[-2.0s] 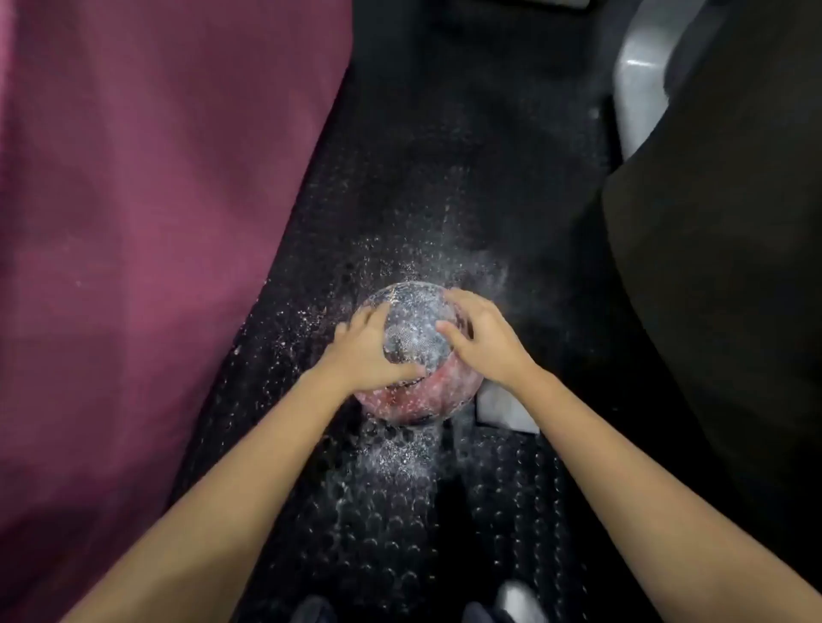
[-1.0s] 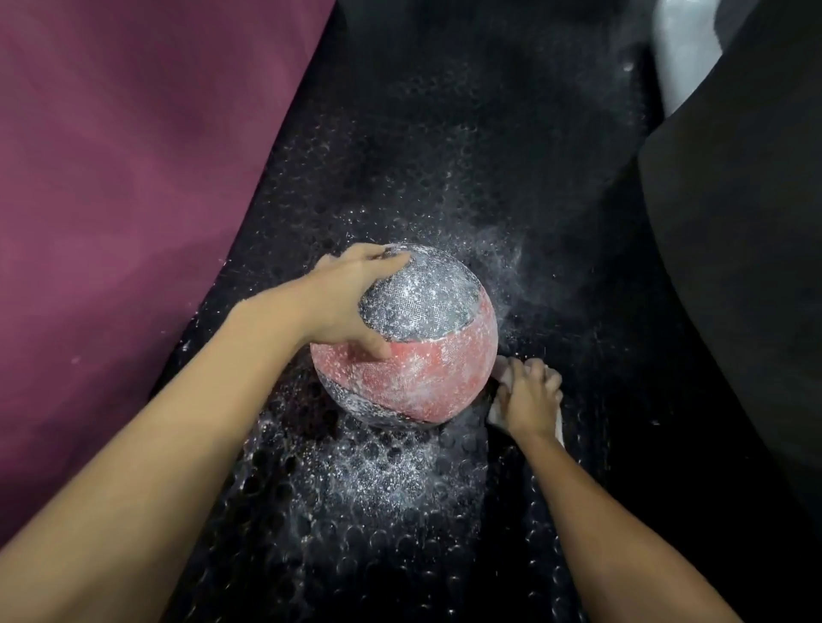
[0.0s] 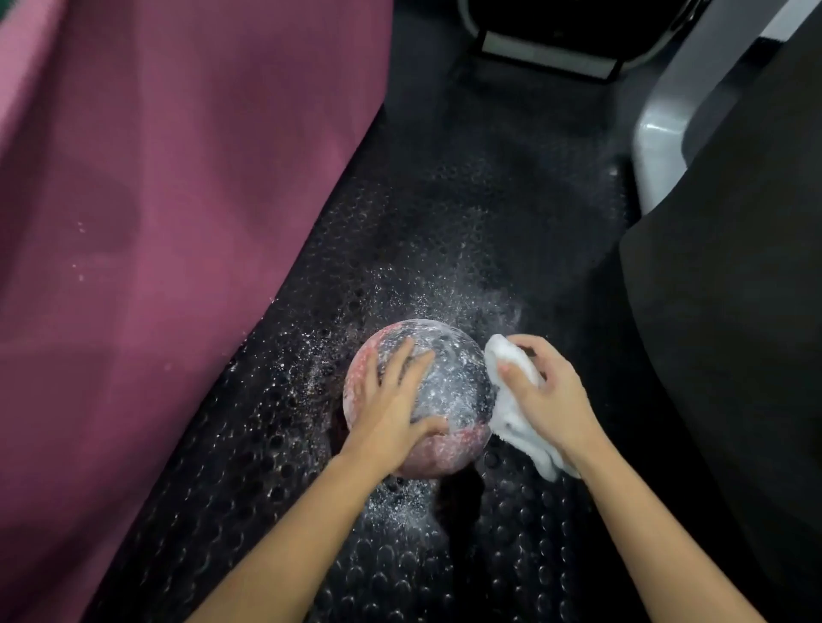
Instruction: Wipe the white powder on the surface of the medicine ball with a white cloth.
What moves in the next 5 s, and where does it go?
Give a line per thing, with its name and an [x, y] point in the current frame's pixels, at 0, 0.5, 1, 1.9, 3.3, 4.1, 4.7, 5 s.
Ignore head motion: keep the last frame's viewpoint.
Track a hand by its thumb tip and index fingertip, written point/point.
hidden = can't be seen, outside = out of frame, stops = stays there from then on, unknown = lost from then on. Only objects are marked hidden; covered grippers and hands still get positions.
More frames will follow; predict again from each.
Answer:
red and black medicine ball: [423, 398] [438, 417] [444, 420] [454, 423] [461, 422] [458, 416] [452, 415] [448, 413]
white cloth: [518, 406] [498, 411] [507, 399] [523, 407] [529, 412] [516, 411] [499, 428] [495, 410]
left hand: [451, 416]/[435, 340] [462, 447]/[421, 354] [466, 467]/[413, 354] [491, 473]/[439, 360] [483, 475]/[452, 358] [483, 462]/[443, 350] [472, 461]/[425, 351] [464, 455]/[416, 349]
right hand: [501, 358]/[496, 345] [477, 369]/[477, 352] [491, 352]/[478, 345] [499, 372]/[483, 359] [504, 384]/[490, 371] [492, 378]/[480, 365] [478, 403]/[463, 391] [476, 382]/[466, 376]

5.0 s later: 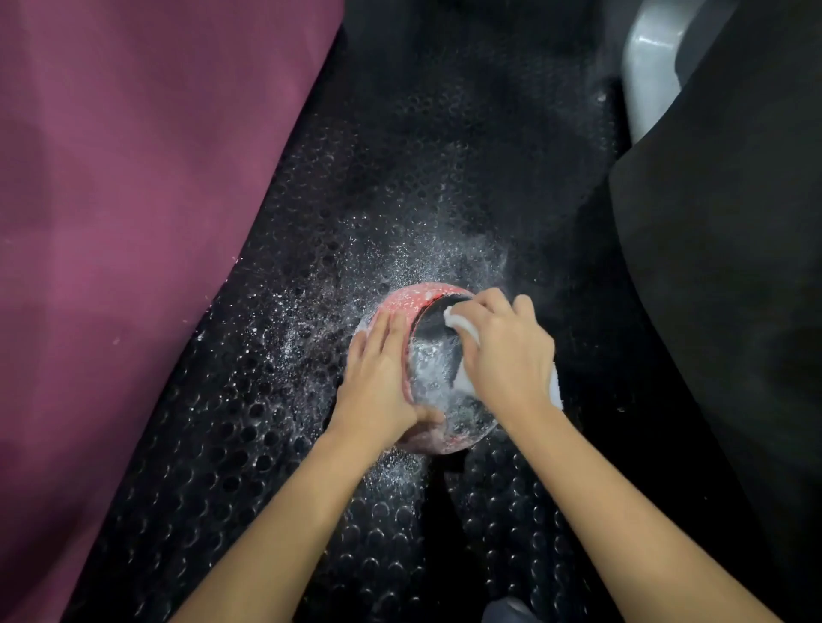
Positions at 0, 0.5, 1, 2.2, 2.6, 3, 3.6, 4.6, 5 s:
red and black medicine ball: [434, 367] [431, 376] [431, 378] [428, 375] [426, 376] [426, 376] [428, 373] [416, 374] [417, 376]
white cloth: [485, 361] [486, 369] [490, 354] [483, 358] [477, 364] [482, 362] [490, 360] [460, 359] [483, 350]
left hand: [454, 410]/[396, 301] [457, 410]/[402, 304] [456, 411]/[402, 304] [456, 402]/[394, 304] [454, 401]/[390, 306] [456, 404]/[384, 310] [453, 400]/[385, 304] [436, 408]/[383, 308] [436, 408]/[388, 306]
right hand: [463, 333]/[452, 327] [466, 325]/[452, 315] [471, 310]/[457, 290] [452, 344]/[443, 319] [451, 343]/[437, 335] [451, 364]/[444, 346] [474, 317]/[459, 310] [434, 327]/[418, 304] [474, 312]/[453, 293]

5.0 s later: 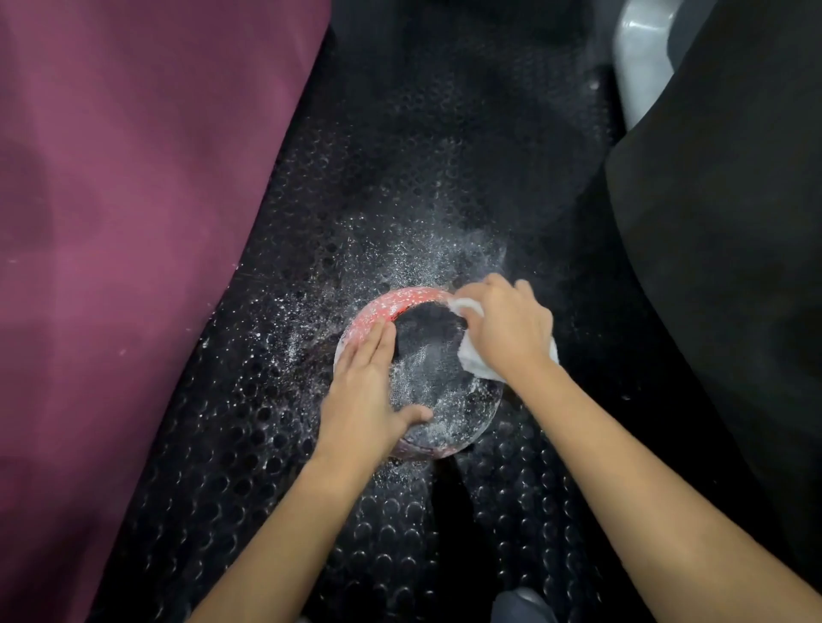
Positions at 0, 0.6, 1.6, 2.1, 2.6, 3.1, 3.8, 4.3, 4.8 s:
white cloth: [485, 344] [472, 345] [483, 371] [479, 366] [485, 357] [480, 364] [489, 350] [468, 357] [469, 359]
right hand: [474, 307]/[452, 289] [451, 314]/[427, 291] [453, 356]/[435, 344] [451, 351]/[436, 342] [461, 344]/[446, 331] [465, 342]/[448, 325] [476, 311]/[460, 291] [452, 311]/[432, 296] [445, 323]/[437, 301]

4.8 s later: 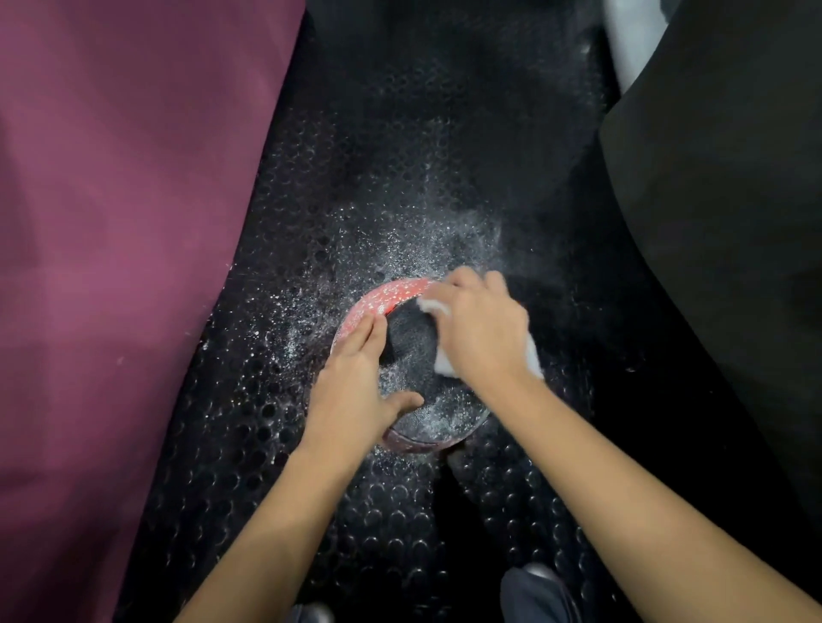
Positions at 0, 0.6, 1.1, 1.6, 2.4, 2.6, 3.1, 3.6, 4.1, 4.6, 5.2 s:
red and black medicine ball: [415, 365] [419, 367] [411, 364] [408, 363] [397, 364] [405, 363] [411, 364] [419, 364] [420, 364] [424, 358] [427, 348]
white cloth: [462, 343] [487, 346] [474, 341] [474, 346] [457, 344] [452, 358] [476, 345] [480, 347] [472, 351] [489, 341] [486, 330]
left hand: [428, 391]/[379, 298] [432, 397]/[383, 301] [428, 405]/[379, 302] [424, 408]/[378, 302] [413, 404]/[360, 306] [426, 402]/[372, 303] [435, 403]/[387, 304] [443, 406]/[405, 305] [442, 403]/[408, 304] [452, 400]/[411, 293] [463, 402]/[401, 280]
right hand: [435, 308]/[426, 286] [480, 300]/[463, 286] [452, 295]/[439, 285] [461, 302]/[444, 289] [443, 308]/[426, 291] [433, 325]/[413, 314] [462, 300]/[448, 290] [463, 317]/[442, 297] [452, 331]/[435, 313] [470, 296]/[454, 287] [470, 295]/[448, 284]

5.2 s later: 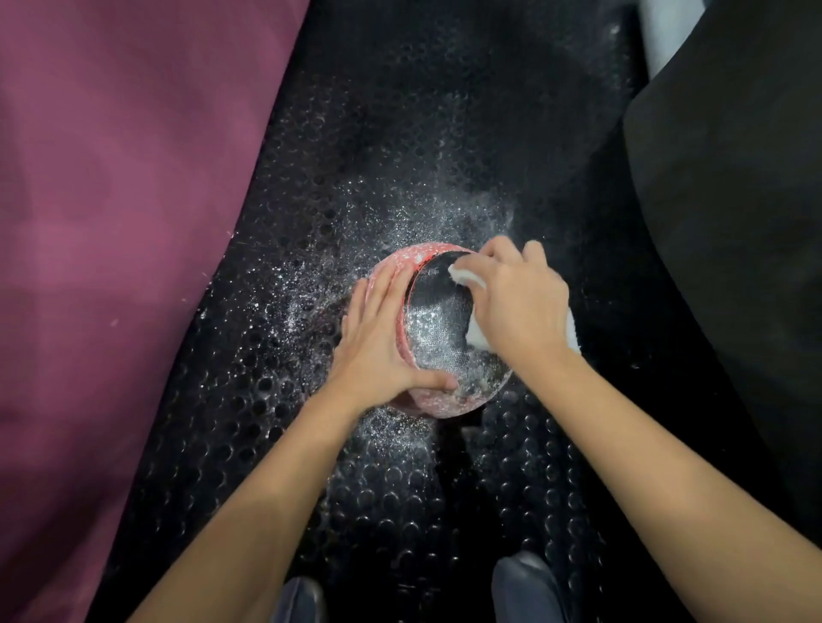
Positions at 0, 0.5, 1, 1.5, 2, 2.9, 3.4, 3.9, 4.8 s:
red and black medicine ball: [434, 329] [427, 336] [433, 334] [442, 327] [454, 325] [453, 327] [441, 325] [441, 328] [450, 332]
white cloth: [496, 315] [482, 325] [489, 328] [496, 300] [512, 342] [510, 348] [503, 341] [482, 345] [498, 352]
left hand: [468, 387]/[411, 257] [461, 397]/[402, 265] [470, 393]/[417, 259] [465, 393]/[430, 254] [472, 377]/[442, 248] [470, 378]/[437, 253] [468, 383]/[414, 257] [450, 377]/[410, 261] [473, 381]/[433, 266]
right hand: [482, 277]/[460, 264] [446, 292]/[433, 287] [456, 300]/[442, 294] [474, 256]/[452, 249] [484, 327]/[471, 319] [478, 323]/[463, 321] [493, 307]/[476, 301] [454, 319]/[443, 316] [472, 316]/[459, 312]

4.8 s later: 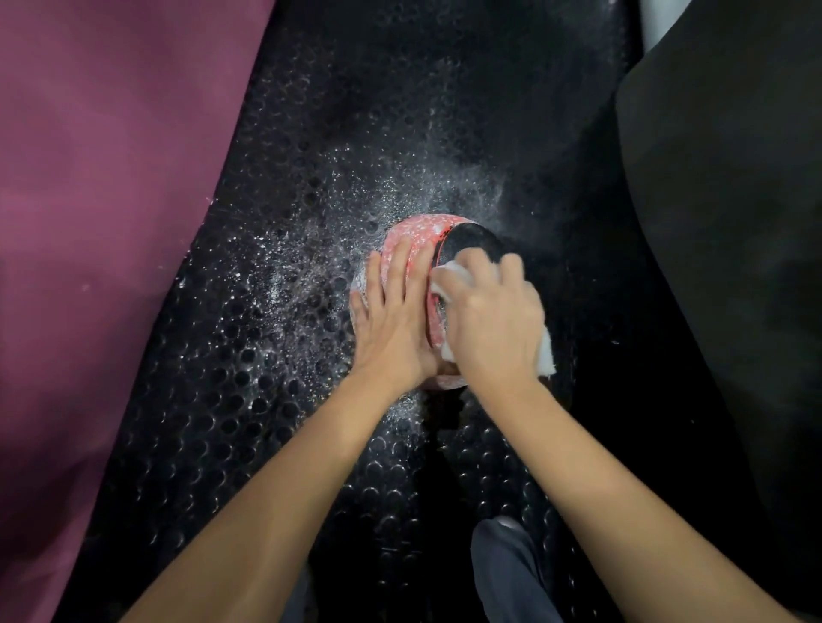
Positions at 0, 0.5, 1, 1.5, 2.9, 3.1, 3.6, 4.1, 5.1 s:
red and black medicine ball: [437, 302] [434, 301] [435, 306] [439, 305] [420, 309] [423, 310] [422, 311] [423, 310] [395, 316]
white cloth: [484, 321] [499, 327] [498, 318] [491, 312] [468, 322] [491, 292] [481, 295] [477, 319] [459, 301]
left hand: [458, 351]/[420, 234] [462, 363]/[415, 235] [464, 375]/[420, 243] [467, 374]/[421, 243] [396, 253]/[404, 224] [405, 257]/[410, 228] [407, 260]/[412, 229] [407, 253]/[414, 225] [347, 268]/[358, 234]
right hand: [459, 285]/[446, 282] [484, 287]/[468, 274] [472, 285]/[456, 286] [469, 282]/[455, 281] [444, 291]/[429, 285] [481, 244]/[464, 237] [465, 244]/[444, 239] [454, 279]/[436, 274] [445, 250]/[429, 242]

